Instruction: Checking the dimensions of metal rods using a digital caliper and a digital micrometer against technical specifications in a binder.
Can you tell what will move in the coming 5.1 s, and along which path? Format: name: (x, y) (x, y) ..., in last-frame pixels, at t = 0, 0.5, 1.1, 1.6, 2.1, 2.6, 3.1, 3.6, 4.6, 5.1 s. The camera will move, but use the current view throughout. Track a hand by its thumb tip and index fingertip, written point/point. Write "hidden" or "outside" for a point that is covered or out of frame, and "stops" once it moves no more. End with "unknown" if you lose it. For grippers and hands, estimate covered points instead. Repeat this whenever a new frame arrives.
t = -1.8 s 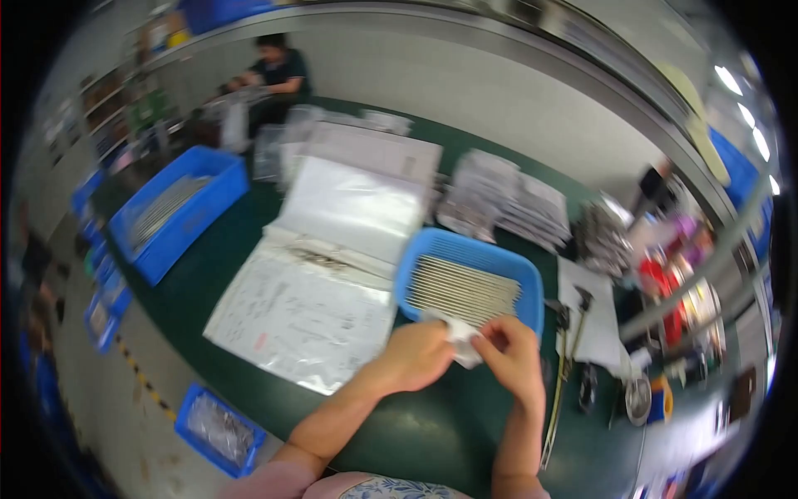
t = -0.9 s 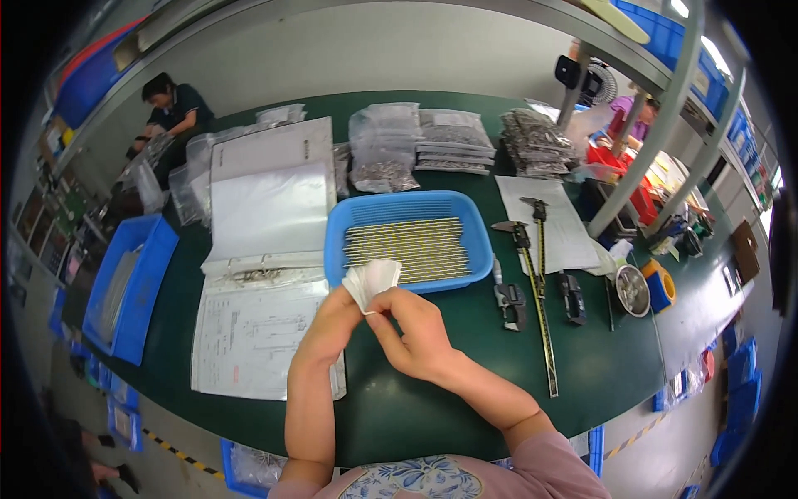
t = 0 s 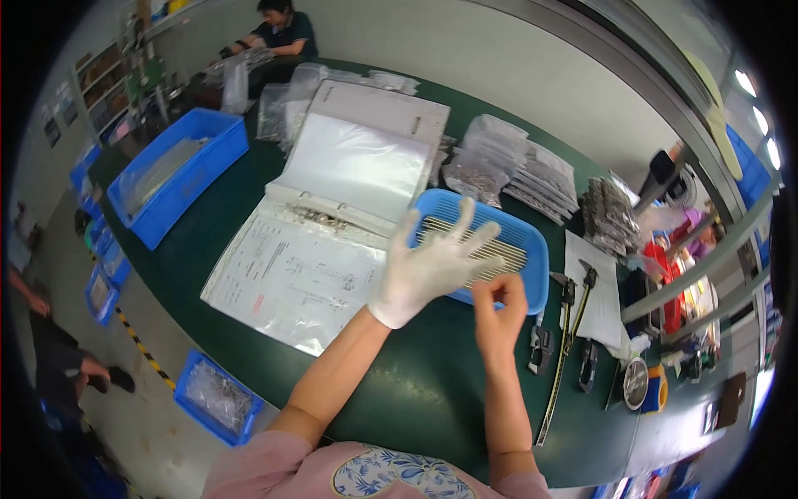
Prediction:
light blue plastic basket of rods: (486, 253) (486, 253) (486, 253) (486, 253) (486, 253) (474, 259) (450, 320) (443, 330) (455, 327) (455, 327)
digital caliper: (582, 303) (582, 303) (582, 303) (582, 303) (582, 303) (582, 303) (582, 303) (582, 303) (582, 304) (602, 307)
left hand: (419, 216)/(465, 217) (499, 305)/(519, 281) (481, 244)/(509, 245) (414, 224)/(439, 205) (375, 220)/(406, 212) (382, 233)/(403, 233) (383, 293)/(401, 273) (379, 307)/(397, 279) (431, 373)/(432, 356) (428, 380)/(431, 366)
right hand: (474, 284)/(483, 288) (512, 268)/(502, 270) (495, 266)/(510, 258) (388, 323)/(408, 312) (365, 351)/(374, 342) (435, 296)/(454, 297) (405, 378)/(422, 372) (537, 382)/(549, 375) (559, 323)/(575, 324) (584, 321)/(579, 328)

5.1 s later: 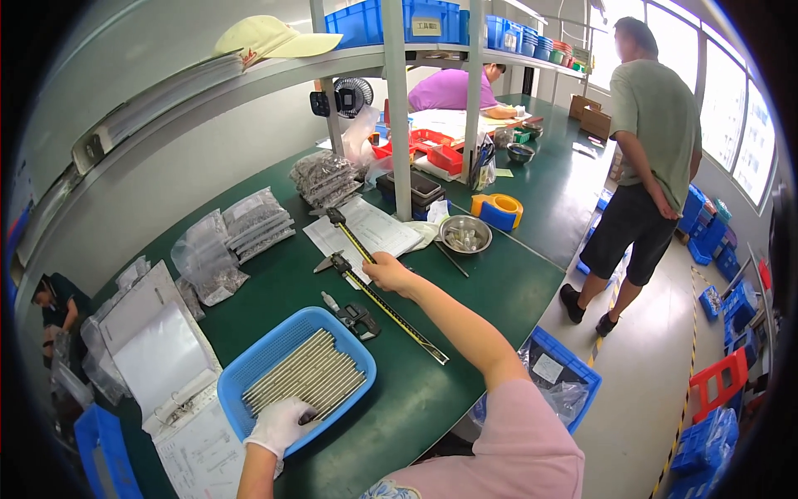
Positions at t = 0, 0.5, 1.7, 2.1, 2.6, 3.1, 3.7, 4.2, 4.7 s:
digital caliper: (358, 246) (335, 297) (318, 375) (327, 375) (323, 365) (283, 409) (255, 392) (252, 448) (250, 412)
left hand: (320, 426)/(313, 415) (318, 422)/(317, 416) (292, 398)/(302, 415) (297, 397)/(303, 410) (245, 377)/(268, 382) (241, 348)/(254, 335) (227, 334)/(226, 337) (209, 355)/(200, 348) (265, 359)/(222, 329)
right hand: (362, 268)/(366, 274) (373, 321)/(372, 311) (326, 386)/(322, 362) (326, 393)/(323, 369) (321, 375)/(321, 356) (295, 416)/(257, 378) (250, 382)/(244, 380) (263, 436)/(234, 425) (251, 406)/(240, 397)

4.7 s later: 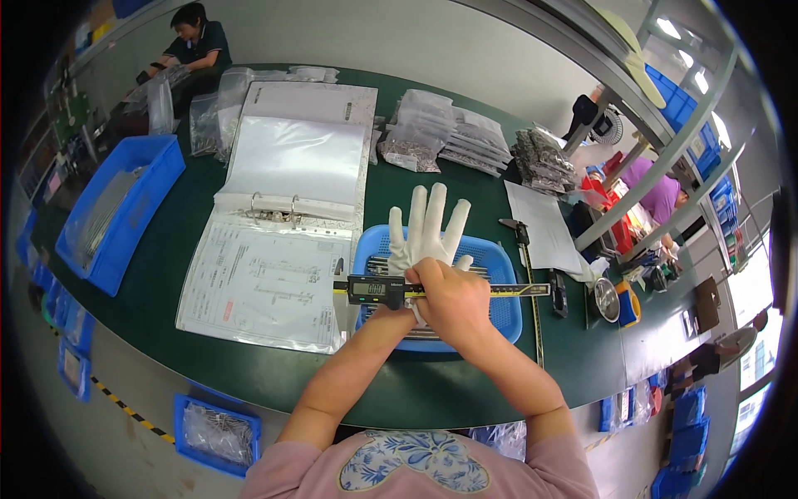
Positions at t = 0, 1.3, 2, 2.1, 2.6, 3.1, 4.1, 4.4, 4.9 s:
digital caliper: (430, 291) (394, 350) (570, 349) (564, 349) (554, 349) (564, 335) (494, 269) (483, 277) (476, 278)
metal rod: hidden hidden hidden hidden (434, 308) (485, 280) (374, 236) (347, 230) (362, 230)
left hand: (464, 256)/(463, 201) (352, 198)/(425, 173) (399, 308)/(389, 298) (385, 309)/(377, 297) (397, 303)/(391, 300) (501, 296)/(488, 308) (419, 222)/(435, 234) (382, 211)/(400, 227) (389, 217)/(401, 233)
right hand: (413, 282)/(419, 267) (383, 324)/(398, 321) (546, 344)/(560, 334) (544, 348)/(559, 340) (539, 348)/(552, 338) (561, 346)/(571, 338) (470, 284)/(488, 255) (469, 291)/(487, 267) (467, 287)/(482, 269)

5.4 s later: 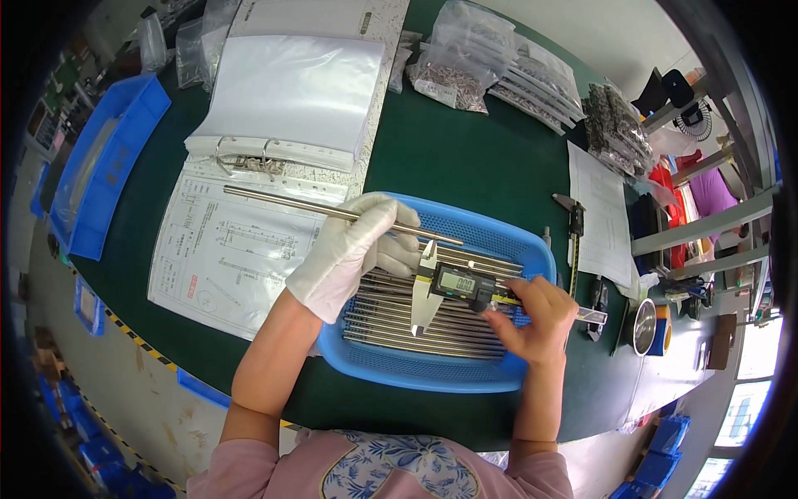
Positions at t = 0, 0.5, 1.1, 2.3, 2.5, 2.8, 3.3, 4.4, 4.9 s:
digital caliper: (501, 296) (501, 297) (502, 302) (515, 294) (521, 292) (529, 295) (533, 296) (508, 298) (539, 312)
metal rod: (344, 215) (346, 216) (346, 215) (349, 203) (351, 199) (368, 198) (358, 196) (346, 215) (333, 234)
left hand: (394, 202)/(409, 222) (392, 204)/(408, 225) (392, 203)/(407, 224) (410, 205)/(424, 225) (412, 204)/(427, 225) (422, 208)/(436, 230) (417, 200)/(432, 221) (399, 209)/(413, 227) (396, 245)/(416, 264)
right hand: (484, 310)/(513, 288) (491, 311)/(511, 288) (484, 313)/(516, 295) (494, 307)/(521, 291) (497, 305)/(524, 289) (504, 311)/(531, 289) (503, 313)/(534, 287) (489, 314)/(516, 293) (511, 328)/(534, 305)

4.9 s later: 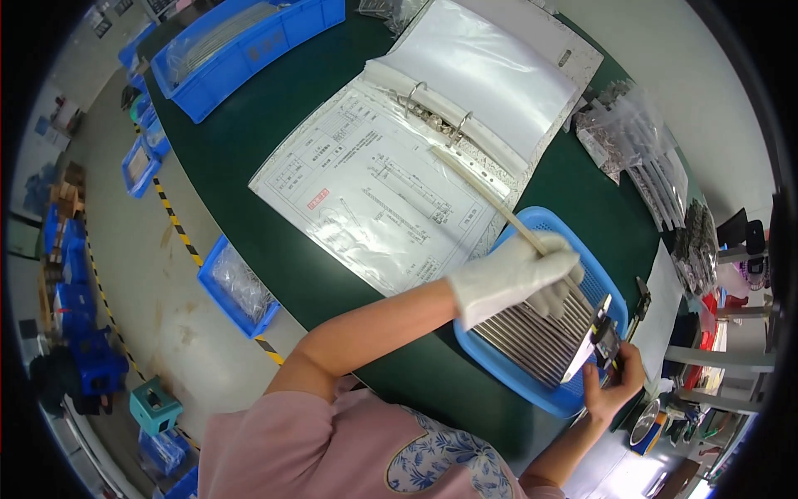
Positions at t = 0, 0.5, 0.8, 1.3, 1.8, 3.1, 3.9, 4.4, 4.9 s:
digital caliper: (614, 359) (508, 398) (485, 413) (438, 416) (437, 410) (459, 422) (467, 426) (492, 411) (527, 409)
metal rod: (517, 226) (350, 329) (347, 330) (366, 341) (365, 338) hidden (360, 308) (377, 405) (418, 421)
left hand: (574, 261)/(568, 282) (392, 333)/(400, 355) (392, 334)/(400, 353) (403, 341)/(411, 363) (422, 370)/(434, 376) unknown
right hand: (591, 363)/(609, 353) (515, 405)/(533, 373) (490, 414)/(501, 387) (445, 404)/(452, 393) (445, 402)/(454, 389) (442, 427)/(470, 419) (448, 433)/(479, 423) (484, 418)/(494, 406) (506, 415)/(507, 420)

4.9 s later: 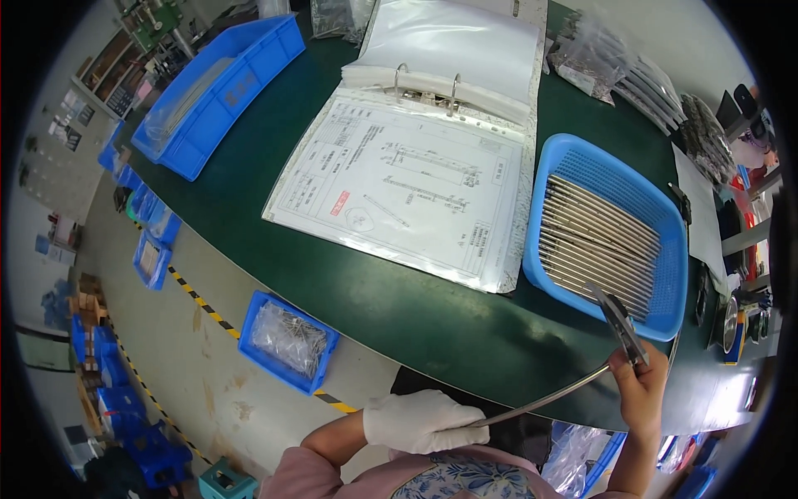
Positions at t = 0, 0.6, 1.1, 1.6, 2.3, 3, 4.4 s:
digital caliper: (632, 346) (598, 321) (660, 353) (636, 420) (580, 391) (549, 391) hidden
metal rod: (524, 409) (543, 395) (402, 373) (405, 354) (423, 338) (430, 348) (432, 340)
left hand: (477, 438)/(475, 438) (520, 443)/(493, 446) (459, 377)/(483, 387) (453, 354)/(472, 357) (471, 333)/(495, 336) (499, 346)/(523, 350) (482, 330)/(503, 340)
right hand: (614, 361)/(616, 368) (604, 334)/(606, 324) (653, 393)/(667, 351) (673, 480)/(689, 394) (570, 403)/(589, 372) (552, 374)/(561, 365) unknown

